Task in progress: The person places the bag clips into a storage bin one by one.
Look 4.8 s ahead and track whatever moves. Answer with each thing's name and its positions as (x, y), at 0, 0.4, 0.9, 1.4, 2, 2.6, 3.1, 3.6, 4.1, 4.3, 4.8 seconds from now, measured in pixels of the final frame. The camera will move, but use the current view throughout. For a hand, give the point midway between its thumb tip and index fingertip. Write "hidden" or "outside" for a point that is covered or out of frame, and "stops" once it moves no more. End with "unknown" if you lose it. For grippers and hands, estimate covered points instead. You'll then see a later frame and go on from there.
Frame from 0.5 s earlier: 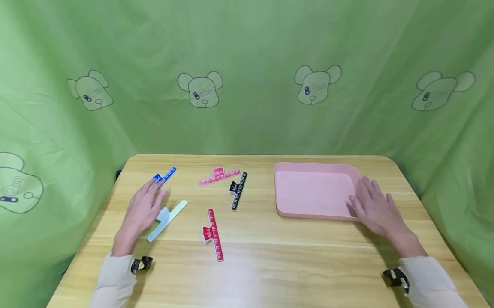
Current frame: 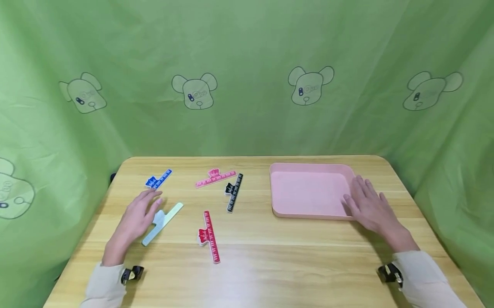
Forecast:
left hand: (175, 195) (175, 197) (173, 196) (171, 196) (172, 202) (172, 205) (172, 211) (173, 216) stops

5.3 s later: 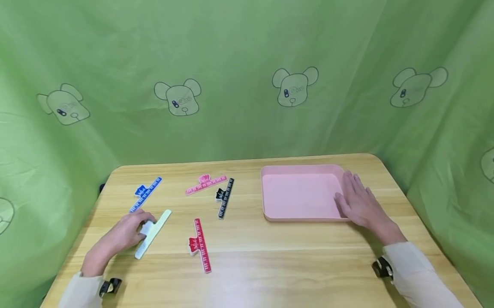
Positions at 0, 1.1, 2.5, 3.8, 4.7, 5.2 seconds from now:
light blue bag clip: (152, 233) (158, 231) (165, 217) (179, 202) (190, 202) (196, 200)
left hand: (164, 228) (170, 228) (176, 215) (189, 200) (200, 199) (206, 196)

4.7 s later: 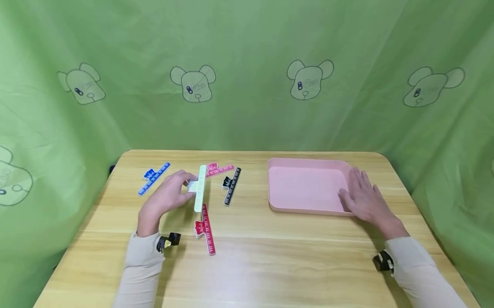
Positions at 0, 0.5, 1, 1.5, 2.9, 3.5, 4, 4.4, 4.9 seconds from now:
light blue bag clip: (199, 188) (205, 187) (209, 185) (215, 185) (255, 178) (278, 178) (285, 176) (296, 178) (306, 179)
left hand: (209, 186) (215, 184) (218, 183) (224, 184) (263, 177) (285, 177) (292, 175) (302, 176) (313, 178)

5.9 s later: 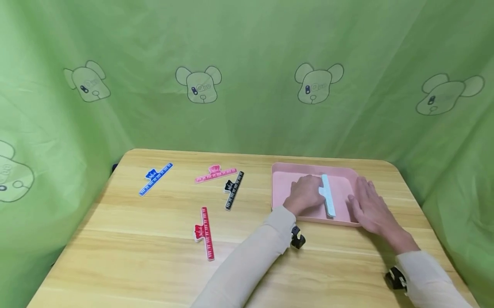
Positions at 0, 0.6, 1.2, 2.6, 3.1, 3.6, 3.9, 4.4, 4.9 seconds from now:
light blue bag clip: (327, 195) (334, 197) (339, 198) stops
left hand: (331, 196) (341, 196) (347, 195) (339, 187) (337, 201) (331, 200) (326, 201) (304, 199) (286, 193)

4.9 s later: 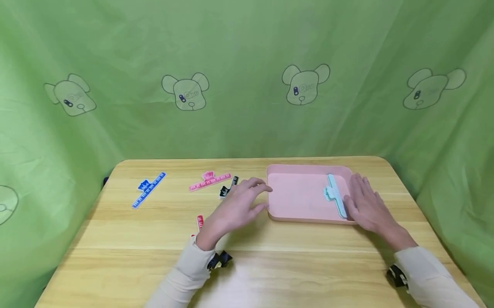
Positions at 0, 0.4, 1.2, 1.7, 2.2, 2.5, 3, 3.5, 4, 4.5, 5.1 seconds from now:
left hand: (281, 196) (269, 191) (248, 184) (241, 181) (239, 180) (237, 180) (236, 185) (236, 187) (233, 189) (232, 189) (238, 191)

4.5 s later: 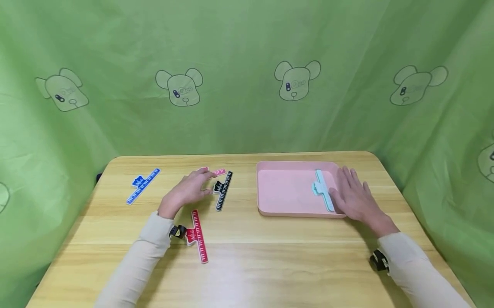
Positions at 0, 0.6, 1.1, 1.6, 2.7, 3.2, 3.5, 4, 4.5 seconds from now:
black piano-key bag clip: (223, 190) (223, 190) (224, 189) (224, 190) (229, 187) (234, 182) (240, 179) (252, 177) (261, 177)
left hand: (226, 184) (233, 186) (234, 189) (234, 189) (238, 186) (244, 181) (249, 178) (260, 175) (269, 176)

